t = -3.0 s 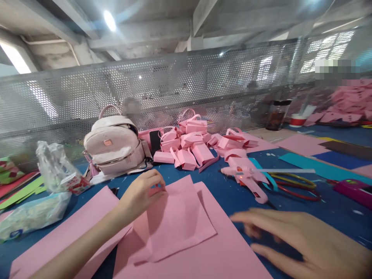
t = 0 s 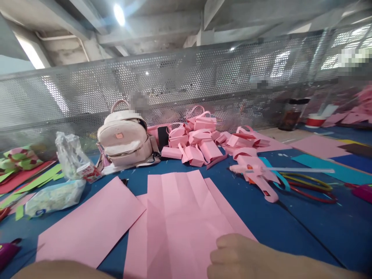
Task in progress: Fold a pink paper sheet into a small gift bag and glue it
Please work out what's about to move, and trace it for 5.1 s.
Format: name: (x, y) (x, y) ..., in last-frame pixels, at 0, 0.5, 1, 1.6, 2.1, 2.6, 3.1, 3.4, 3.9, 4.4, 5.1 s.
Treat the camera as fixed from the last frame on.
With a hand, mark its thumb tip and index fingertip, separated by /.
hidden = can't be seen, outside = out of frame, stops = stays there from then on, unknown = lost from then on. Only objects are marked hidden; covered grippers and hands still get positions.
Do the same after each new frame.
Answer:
creased pink paper sheet: (183, 229) (183, 229) (189, 221) (194, 217) (195, 214) (196, 217) (195, 221) (195, 222) (196, 225) (197, 225) (201, 224)

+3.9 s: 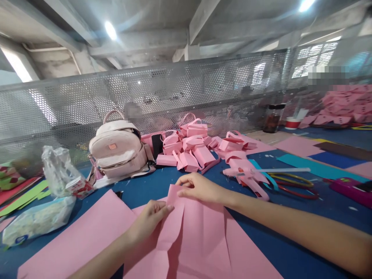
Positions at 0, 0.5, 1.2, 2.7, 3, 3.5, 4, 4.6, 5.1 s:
creased pink paper sheet: (195, 234) (196, 234) (199, 232) (186, 233) (182, 240) (178, 237) (168, 234) (167, 241) (164, 237)
left hand: (177, 204)/(159, 219) (175, 206)/(159, 223) (177, 209)/(181, 220) (148, 184)/(160, 180) (152, 218)/(167, 215) (182, 252)/(186, 226) (161, 248)/(183, 226) (166, 246)/(177, 229) unknown
right hand: (177, 194)/(177, 194) (177, 179)/(174, 179) (181, 204)/(177, 210) (186, 193)/(183, 198) (183, 196)/(183, 198) (195, 213)/(202, 215) (187, 223)/(195, 218) (195, 243)/(194, 241) (194, 238)/(186, 223)

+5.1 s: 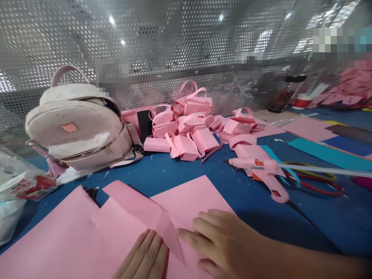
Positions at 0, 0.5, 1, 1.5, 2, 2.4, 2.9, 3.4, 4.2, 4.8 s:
creased pink paper sheet: (154, 236) (154, 240) (153, 242) (151, 241) (150, 243) (146, 245) (146, 255) (153, 264) (156, 267) (151, 258)
right hand: (195, 263)/(183, 240) (193, 263)/(179, 237) (195, 260)/(183, 250) (196, 260)/(183, 250) (199, 267)/(185, 262) (200, 230)/(198, 239) (193, 256)/(189, 243) (195, 248)/(197, 253) (209, 256)/(192, 240) (195, 246)/(193, 248)

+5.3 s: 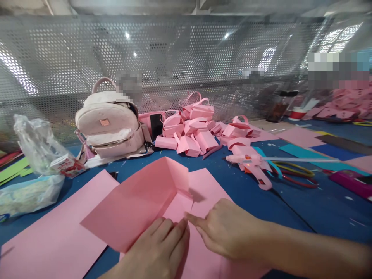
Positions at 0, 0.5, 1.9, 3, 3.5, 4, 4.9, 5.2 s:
creased pink paper sheet: (163, 213) (161, 212) (162, 208) (165, 198) (162, 196) (163, 195) (164, 200) (166, 202)
left hand: (179, 246)/(189, 227) (183, 256)/(193, 228) (168, 248)/(193, 229) (183, 216)/(189, 208) (183, 216)/(188, 209) (176, 210)/(185, 205) (176, 215)/(178, 202) (170, 200)/(167, 206)
right hand: (200, 226)/(186, 215) (184, 191)/(192, 196) (192, 202)/(200, 206) (204, 205)/(186, 201) (206, 200)/(190, 193) (204, 203)/(186, 189) (207, 211)/(187, 206) (207, 219)/(185, 214)

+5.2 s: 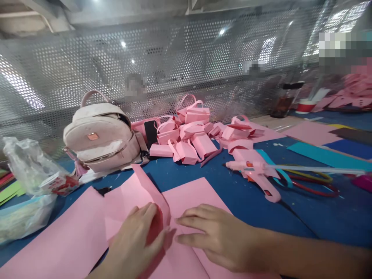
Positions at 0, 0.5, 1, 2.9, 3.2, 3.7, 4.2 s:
creased pink paper sheet: (154, 225) (163, 223) (168, 229) (178, 207) (178, 208) (174, 209) (173, 210)
left hand: (159, 222)/(155, 229) (174, 226)/(175, 250) (191, 247)/(202, 233) (180, 238)/(182, 235) (184, 245)/(183, 253) (181, 245)/(160, 257) (184, 253)/(176, 254)
right hand: (201, 246)/(175, 239) (194, 225)/(192, 234) (199, 221)/(189, 228) (195, 225)/(204, 225) (195, 224)/(201, 222) (194, 225)/(197, 221) (198, 223)/(197, 223)

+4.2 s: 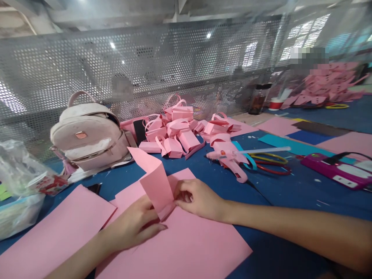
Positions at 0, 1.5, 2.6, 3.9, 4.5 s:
creased pink paper sheet: (158, 194) (156, 196) (156, 196) (159, 185) (158, 187)
left hand: (165, 226)/(160, 229) (157, 229)/(156, 232) (160, 219)/(157, 226) (145, 202)/(150, 209) (150, 209)/(154, 221)
right hand: (179, 202)/(178, 202) (179, 201)/(180, 204) (179, 204)/(179, 207) (175, 209)/(169, 196) (178, 205)/(176, 203)

